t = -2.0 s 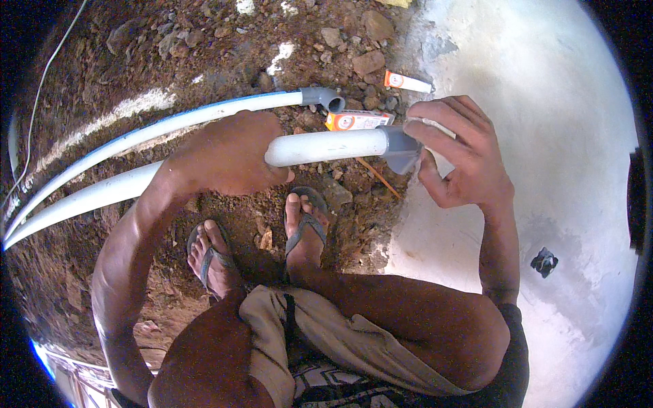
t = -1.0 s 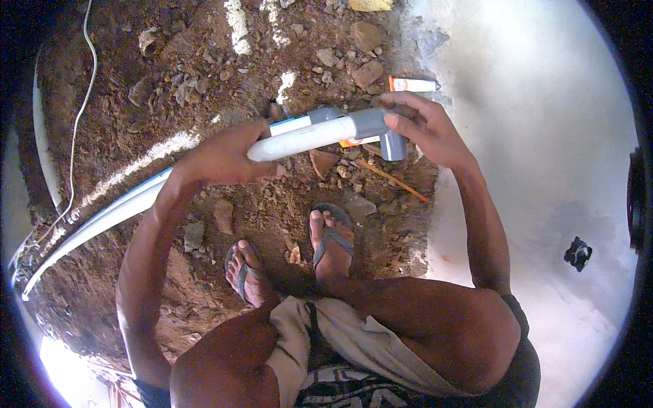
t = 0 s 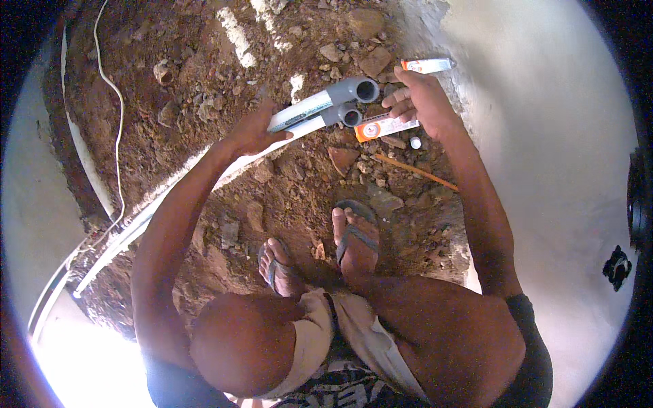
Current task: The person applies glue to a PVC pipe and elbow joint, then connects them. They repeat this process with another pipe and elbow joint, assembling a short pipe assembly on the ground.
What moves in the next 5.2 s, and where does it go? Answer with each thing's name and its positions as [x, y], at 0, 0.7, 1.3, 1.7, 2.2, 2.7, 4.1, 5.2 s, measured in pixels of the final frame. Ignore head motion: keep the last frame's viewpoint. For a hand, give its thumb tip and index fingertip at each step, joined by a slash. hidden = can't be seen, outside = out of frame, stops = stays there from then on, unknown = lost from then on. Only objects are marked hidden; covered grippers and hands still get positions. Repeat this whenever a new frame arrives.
white PVC pipe: [204, 160] [282, 109] [204, 162] [205, 162] [210, 157] stops
gray PVC elbow joint: [355, 89] [339, 80] [343, 85] [347, 86] stops
white PVC pipe: [240, 165] [240, 165] [240, 165] [240, 165] [219, 176] [216, 182] [237, 193] [313, 159]
gray PVC elbow joint: [343, 115] [343, 115] [343, 115] [343, 115] [344, 116] [349, 123] [352, 163] [343, 152]
left hand: [289, 136]/[274, 113] [282, 124]/[276, 113] [281, 125]/[277, 108] [282, 125]/[274, 105] [308, 139]/[304, 117] [305, 145]/[298, 126] [315, 167]/[311, 144] [312, 163]/[308, 143]
right hand: [395, 71]/[390, 81] [400, 107]/[392, 107] [397, 115]/[392, 114] [387, 118]/[385, 114] [374, 119]/[373, 113] [383, 115]/[384, 122] [361, 102]/[351, 126] [347, 117]/[363, 99]

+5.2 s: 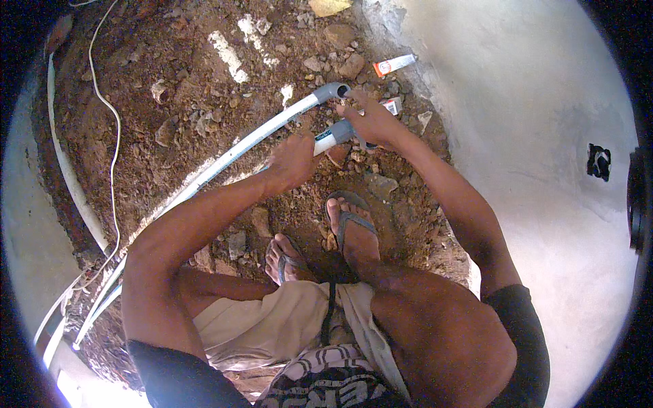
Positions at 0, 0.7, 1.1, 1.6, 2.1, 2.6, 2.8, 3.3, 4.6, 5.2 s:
white PVC pipe: [318, 145] [254, 176] [317, 145] [299, 154] [246, 203] [267, 181] [273, 180] [210, 222] [214, 215] [219, 208]
gray PVC elbow joint: [347, 130] [353, 127] [355, 126] [427, 119] [412, 162] [429, 166] stops
left hand: [312, 158]/[305, 142] [312, 156]/[306, 144] [311, 160]/[306, 144] [305, 168]/[292, 157] [323, 160]/[311, 152] [314, 131]/[309, 147] [325, 145]/[313, 146] [317, 171]/[309, 151] [295, 175]/[286, 151] [305, 168]/[292, 153]
right hand: [339, 110]/[348, 97] [344, 94]/[348, 102] [354, 101]/[353, 87] [427, 88]/[417, 97] [421, 143]/[424, 140] [439, 144]/[426, 141] [453, 141]/[415, 138] [430, 138]/[395, 134] [411, 153]/[411, 127] [404, 153]/[399, 127]

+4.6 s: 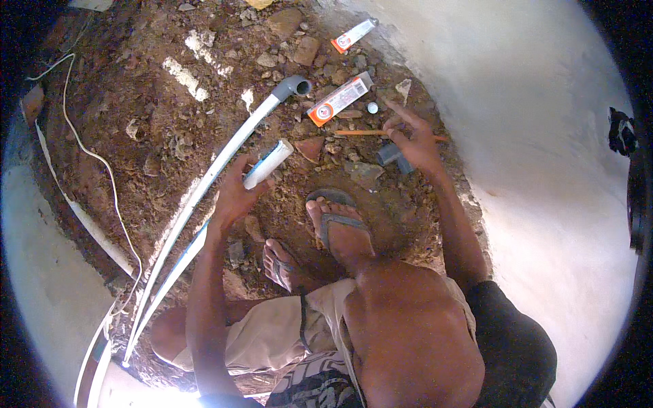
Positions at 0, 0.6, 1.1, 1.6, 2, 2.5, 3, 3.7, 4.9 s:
white PVC pipe: [202, 236] [202, 231] [210, 230] [215, 230] [219, 226] [216, 225] [221, 224] [225, 213] [229, 214]
orange hacksaw blade: [382, 133] [379, 131] [399, 125] [395, 133] [398, 135] [338, 139] [329, 157] [281, 192] [342, 247]
left hand: [268, 182]/[255, 160] [271, 177]/[257, 164] [293, 167]/[279, 150] [296, 170]/[281, 152] [299, 170]/[283, 154] [306, 150]/[294, 139] [319, 147]/[301, 133] [319, 144]/[309, 128] [320, 144]/[307, 126]
right hand: [390, 133]/[385, 103] [388, 131]/[375, 105] [402, 125]/[393, 97] [400, 136]/[395, 108] [400, 134]/[395, 109] [368, 144]/[369, 112] [357, 158]/[362, 126] [355, 168]/[354, 130] [348, 155]/[349, 115]

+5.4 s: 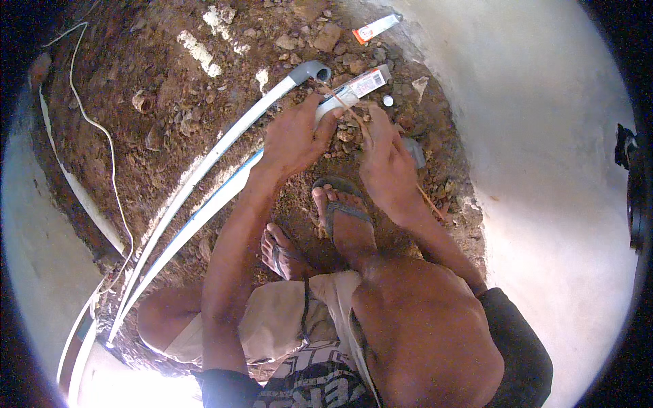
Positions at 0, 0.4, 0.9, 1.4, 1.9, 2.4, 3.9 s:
white PVC pipe: [230, 188] [229, 191] [228, 188] [225, 194] [229, 198] stops
orange hacksaw blade: [365, 133] [359, 104] [348, 93] [375, 111] [365, 128] [363, 131] [361, 134]
left hand: [338, 116]/[319, 103] [336, 115]/[320, 103] [334, 119]/[322, 98] [330, 120]/[320, 99] [339, 121]/[330, 108] [346, 121]/[339, 111] [342, 122]/[331, 113]
right hand: [370, 143]/[376, 109] [364, 133]/[370, 96] [357, 126]/[360, 85] [379, 119]/[392, 85] [365, 141]/[375, 102] [370, 140]/[374, 106] [369, 146]/[375, 110]

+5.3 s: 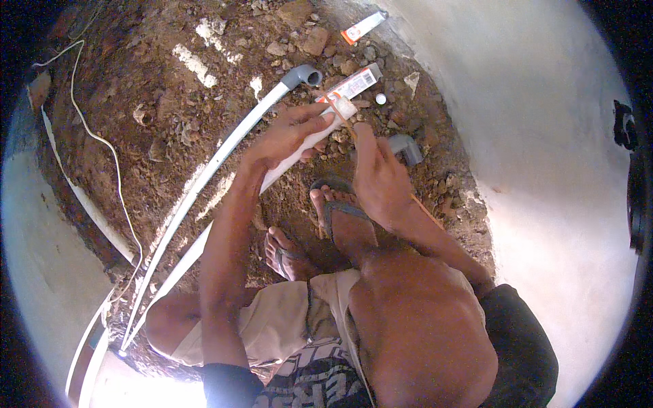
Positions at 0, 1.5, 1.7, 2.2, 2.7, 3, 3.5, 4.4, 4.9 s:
white PVC pipe: [265, 182] [263, 178] [263, 180] [266, 178] [263, 180] [262, 179] [218, 213] [221, 209] [214, 217]
orange hacksaw blade: [353, 133] [353, 129] [345, 131] [346, 134] [352, 132] [378, 116] [354, 118] [378, 104] [361, 137]
left hand: [330, 116]/[335, 112] [336, 127]/[337, 123] [335, 138]/[334, 132] [338, 139]/[335, 131] [340, 129]/[340, 125] [338, 129]/[336, 126] [338, 130]/[335, 118] [343, 109]/[336, 112] [330, 121]/[327, 121]
right hand: [359, 154]/[361, 122] [359, 143]/[360, 114] [353, 152]/[352, 125] [354, 149]/[356, 124] [359, 148]/[360, 123] [380, 141]/[386, 108] [360, 149]/[358, 114] [383, 115]/[395, 85] [371, 157]/[371, 123]

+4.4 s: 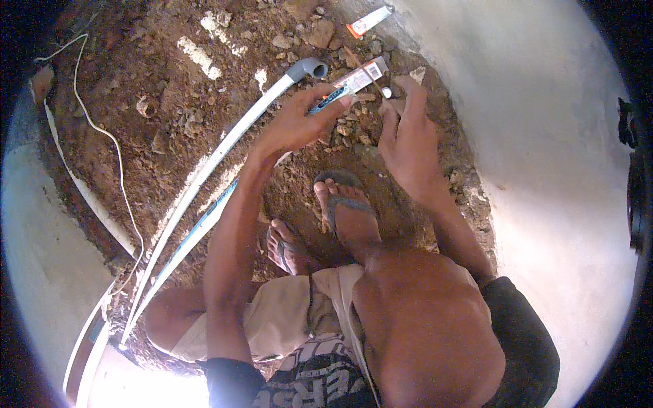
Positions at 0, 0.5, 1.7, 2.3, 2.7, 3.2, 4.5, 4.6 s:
white PVC pipe: [223, 201] [217, 209] [228, 193] [225, 189] [228, 185] [229, 189] [224, 208] [224, 208]
orange hacksaw blade: [384, 98] [366, 130] hidden [351, 100] [350, 124] [348, 109] [347, 91] [337, 109]
left hand: [349, 102]/[341, 106] [335, 115]/[332, 115] [333, 116]/[317, 95] [334, 111]/[326, 99] [327, 109]/[318, 91] [328, 111]/[316, 92] [339, 115]/[336, 111] [339, 117]/[337, 111]
right hand: [388, 109]/[401, 79] [376, 151]/[377, 117] [375, 106]/[379, 79] [359, 130]/[357, 95] [356, 134]/[361, 98] [357, 124]/[362, 90] [354, 129]/[357, 94] [356, 129]/[356, 95]

